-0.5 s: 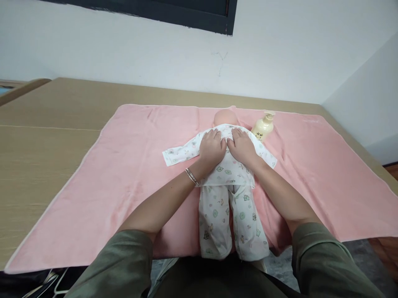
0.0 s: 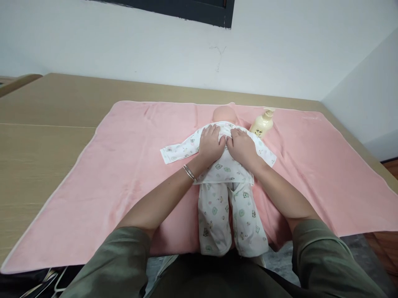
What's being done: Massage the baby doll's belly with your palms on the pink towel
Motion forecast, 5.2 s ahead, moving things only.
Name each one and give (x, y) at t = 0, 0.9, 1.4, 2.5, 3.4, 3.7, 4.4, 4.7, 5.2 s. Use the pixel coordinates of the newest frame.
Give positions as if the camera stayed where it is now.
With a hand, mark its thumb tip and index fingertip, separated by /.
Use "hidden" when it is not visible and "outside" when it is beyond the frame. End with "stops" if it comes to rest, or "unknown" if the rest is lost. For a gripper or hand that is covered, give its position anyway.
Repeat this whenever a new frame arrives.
left hand: (222, 137)/(220, 128) (222, 136)/(225, 136) (222, 136)/(224, 134) (222, 136)/(221, 130) (222, 137)/(219, 128) (221, 137)/(218, 128) (223, 136)/(222, 136) (222, 137)/(220, 129) (222, 137)/(220, 128)

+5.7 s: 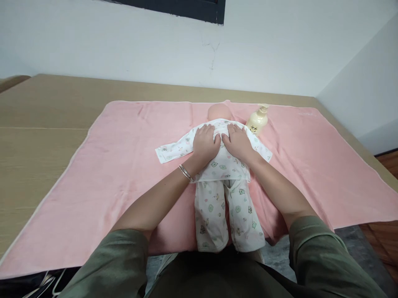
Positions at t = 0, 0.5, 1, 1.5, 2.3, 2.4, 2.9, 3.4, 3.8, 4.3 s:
left hand: (217, 135)/(216, 127) (218, 135)/(215, 127) (217, 136)/(213, 126) (217, 136)/(215, 128) (217, 137)/(215, 129) (217, 137)/(215, 130) (217, 136)/(214, 123) (218, 136)/(216, 126) (220, 134)/(222, 127) (240, 86)/(252, 94)
right hand: (223, 134)/(226, 125) (223, 136)/(226, 126) (225, 135)/(226, 125) (224, 137)/(222, 129) (225, 134)/(223, 129) (226, 134)/(223, 130) (225, 135)/(220, 127) (227, 134)/(221, 127) (225, 136)/(220, 128) (258, 113)/(260, 93)

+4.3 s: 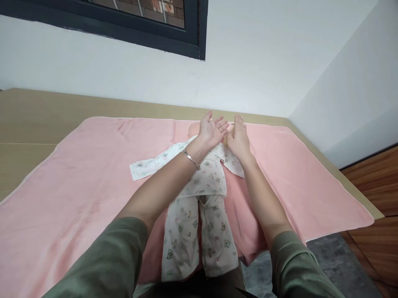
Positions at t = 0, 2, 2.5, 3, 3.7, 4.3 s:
left hand: (213, 110)/(227, 116) (218, 278)/(221, 183) unknown

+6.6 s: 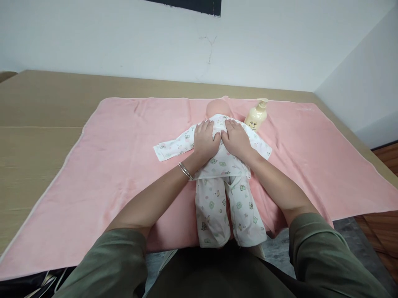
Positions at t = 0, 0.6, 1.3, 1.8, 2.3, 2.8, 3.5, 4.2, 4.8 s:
left hand: (217, 133)/(214, 122) (216, 133)/(215, 124) (215, 133)/(218, 129) (215, 133)/(218, 130) (214, 134)/(215, 125) stops
right hand: (223, 131)/(225, 121) (223, 131)/(225, 120) (223, 130)/(227, 121) (222, 131)/(226, 125) (221, 134)/(227, 131) (220, 132)/(225, 123) (221, 132)/(227, 132) (221, 132)/(227, 127) (222, 133)/(227, 127)

